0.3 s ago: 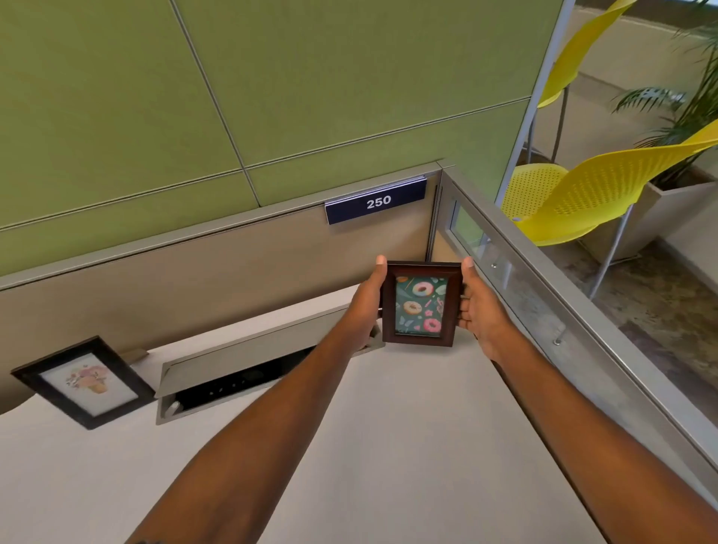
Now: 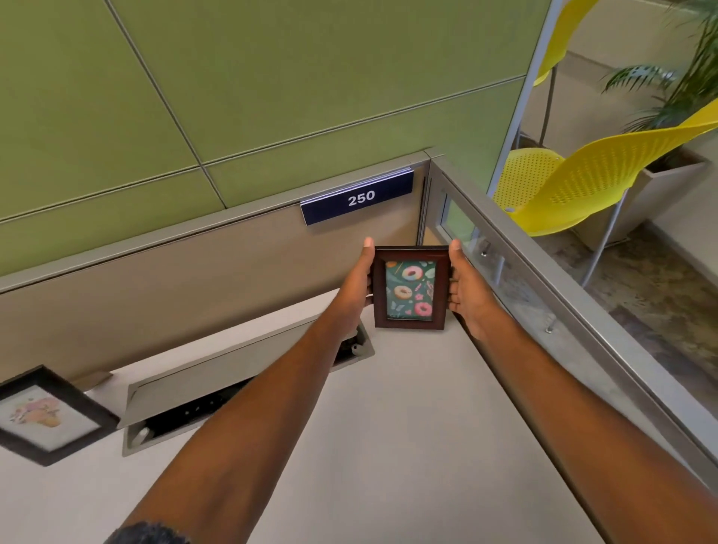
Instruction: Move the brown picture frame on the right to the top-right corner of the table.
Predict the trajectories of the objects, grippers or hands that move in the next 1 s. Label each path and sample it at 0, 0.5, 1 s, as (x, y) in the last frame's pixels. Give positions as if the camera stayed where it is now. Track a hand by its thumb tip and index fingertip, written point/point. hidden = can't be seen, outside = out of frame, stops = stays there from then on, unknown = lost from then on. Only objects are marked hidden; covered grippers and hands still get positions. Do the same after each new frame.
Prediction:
brown picture frame with donut print: (411, 288) (404, 275) (405, 276)
left hand: (372, 241)/(396, 265) (368, 231)/(392, 253) (370, 258)/(369, 270)

